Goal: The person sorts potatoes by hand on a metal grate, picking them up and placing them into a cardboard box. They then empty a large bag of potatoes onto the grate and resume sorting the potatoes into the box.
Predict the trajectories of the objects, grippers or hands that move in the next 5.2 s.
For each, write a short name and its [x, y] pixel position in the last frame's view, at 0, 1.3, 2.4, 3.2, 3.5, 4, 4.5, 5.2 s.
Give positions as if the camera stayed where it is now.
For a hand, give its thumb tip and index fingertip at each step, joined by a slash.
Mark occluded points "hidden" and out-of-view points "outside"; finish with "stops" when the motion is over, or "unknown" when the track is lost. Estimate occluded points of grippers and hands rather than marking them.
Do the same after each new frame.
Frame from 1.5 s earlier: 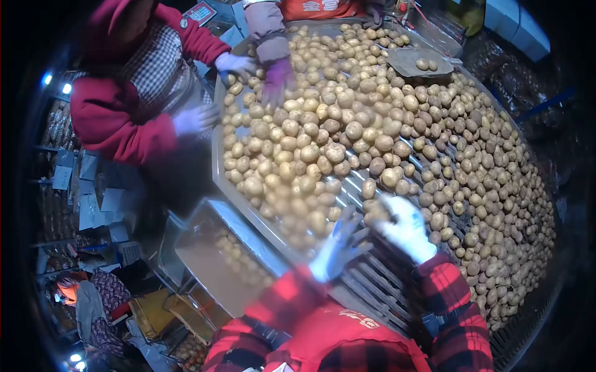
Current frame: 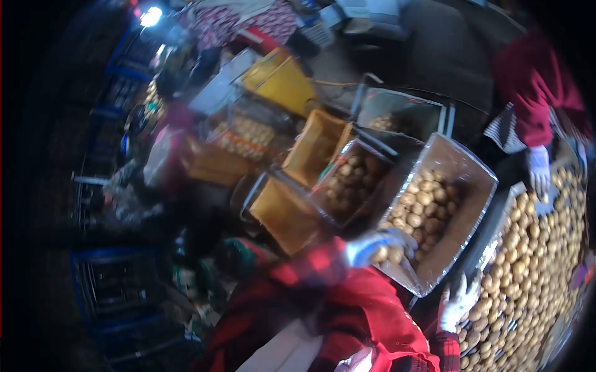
left hand: [396, 246]/[405, 252] [468, 325]/[480, 334] [510, 305]/[528, 303] outside outside outside [479, 346]/[492, 345] [432, 348]/[441, 355]
right hand: [452, 286]/[465, 273] [463, 321]/[478, 334] [473, 359]/outside outside outside outside [482, 356]/[490, 368] outside

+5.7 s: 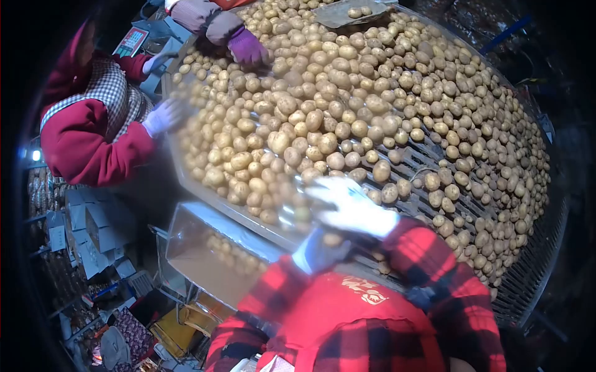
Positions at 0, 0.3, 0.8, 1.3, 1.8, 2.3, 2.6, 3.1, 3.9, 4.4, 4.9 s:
handful of potatoes: [332, 239] [324, 257] [321, 218] [316, 211] hidden hidden hidden hidden hidden hidden hidden
yellow-brown potato: hidden hidden hidden hidden hidden hidden hidden hidden [340, 248] [268, 278] hidden
left hand: [342, 235]/[347, 219] [327, 238]/[345, 239] [323, 208]/[340, 187] [306, 185]/[342, 185] [206, 264]/[221, 254] [289, 218]/[288, 204] [297, 219]/[296, 205] [283, 219]/[305, 202] [338, 224]/[356, 220] [269, 273]/[279, 257] [320, 238]/[335, 236]
right hand: [321, 214]/[311, 191] [352, 192]/[350, 175] [339, 188]/[329, 168] [363, 188]/[360, 170] [335, 104]/[342, 98] [480, 290]/[479, 283] [449, 267]/[460, 249] [318, 217]/[316, 196] [434, 183]/[427, 170] [408, 253]/[411, 236] [367, 249]/[370, 225]

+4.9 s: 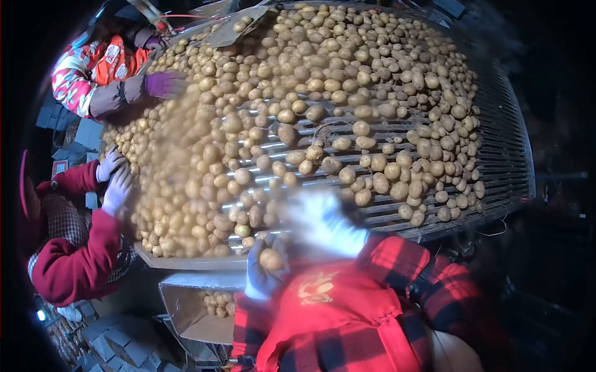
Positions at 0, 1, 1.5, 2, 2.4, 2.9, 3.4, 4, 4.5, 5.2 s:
handful of potatoes: hidden hidden [336, 232] [314, 225] [286, 275] [221, 316] hidden hidden hidden hidden
left hand: [256, 243]/[269, 234] [285, 233]/[298, 219] [343, 212]/[357, 206] [309, 199]/[337, 196] [293, 265]/[298, 257] [214, 318]/[219, 308] [262, 276]/[283, 256] [225, 301]/[221, 292] [244, 289]/[246, 269] outside
right hand: [299, 228]/[287, 206] [357, 197]/[354, 177] [362, 202]/[358, 183] [368, 192]/[371, 169] [364, 215]/[358, 193] [251, 314]/[233, 296] [309, 256]/[300, 237] [262, 229]/[248, 223] [237, 244]/[231, 244] [281, 289]/[262, 286]

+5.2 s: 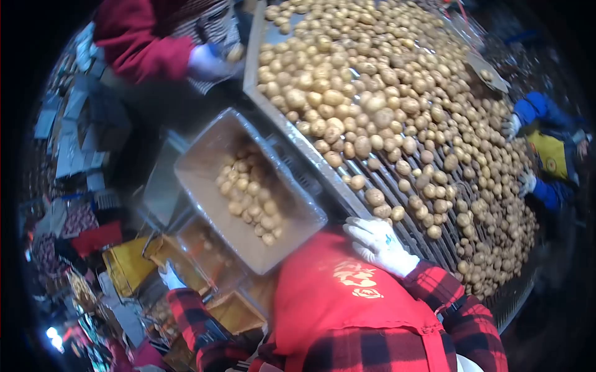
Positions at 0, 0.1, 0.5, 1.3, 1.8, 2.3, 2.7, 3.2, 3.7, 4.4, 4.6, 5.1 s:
handful of small potatoes: hidden hidden hidden hidden hidden hidden [401, 187] [417, 169] [416, 189] [377, 197] [398, 169] [426, 148]
left hand: [165, 258]/[160, 260] [170, 243]/[159, 245] [305, 201]/[305, 187] [309, 184]/[304, 169] [396, 200]/[398, 190] [393, 181]/[398, 172] [410, 172]/[412, 169] [417, 144]/[426, 147] [420, 175]/[422, 177] [385, 193]/[390, 175] [413, 160]/[410, 143] [423, 134]/[439, 139]
right hand: [363, 245]/[354, 227] [379, 241]/[372, 224] [374, 169]/[375, 145] [441, 233]/[448, 217] [424, 187]/[424, 184] [425, 182]/[422, 171] [416, 135]/[415, 133] [412, 134]/[425, 115] [444, 162]/[450, 151] [420, 134]/[423, 120] [423, 138]/[422, 129] [444, 154]/[445, 138]

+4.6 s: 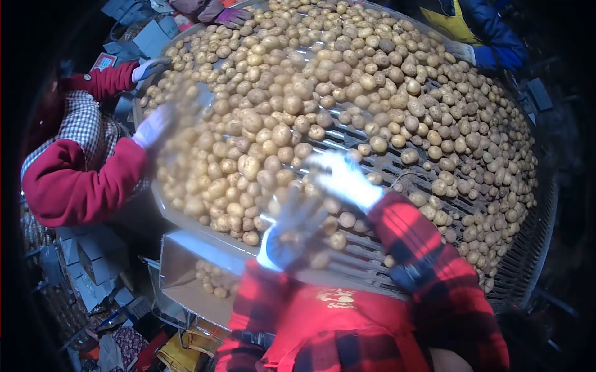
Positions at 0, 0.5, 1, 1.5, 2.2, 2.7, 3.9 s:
handful of small potatoes: [291, 237] [307, 198] [300, 209] [330, 202] [362, 183] [343, 189] [344, 177]
left hand: [299, 221]/[299, 192] [298, 184]/[322, 173] [309, 196]/[318, 179] [319, 189]/[340, 175] [346, 161]/[369, 153] [329, 171]/[348, 156] [324, 165]/[348, 149]
right hand: [315, 171]/[311, 161] [345, 177]/[339, 155] [334, 140]/[330, 133] [408, 189]/[411, 170] [409, 148]/[415, 135] [409, 158]/[416, 140] [397, 119]/[391, 108]

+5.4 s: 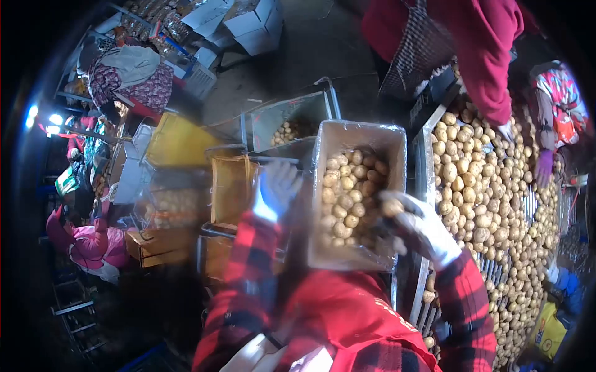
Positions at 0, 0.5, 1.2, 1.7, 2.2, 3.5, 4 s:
left hand: [266, 164]/[276, 159] [385, 244]/[390, 230] [451, 286]/[469, 279] [495, 214]/[503, 205] [458, 248]/[470, 239] [574, 191]/[585, 163] unknown
right hand: [399, 212]/[385, 201] [411, 261]/[424, 242] [448, 292]/[473, 297] [506, 220]/[522, 218] [479, 244]/[488, 232] unknown

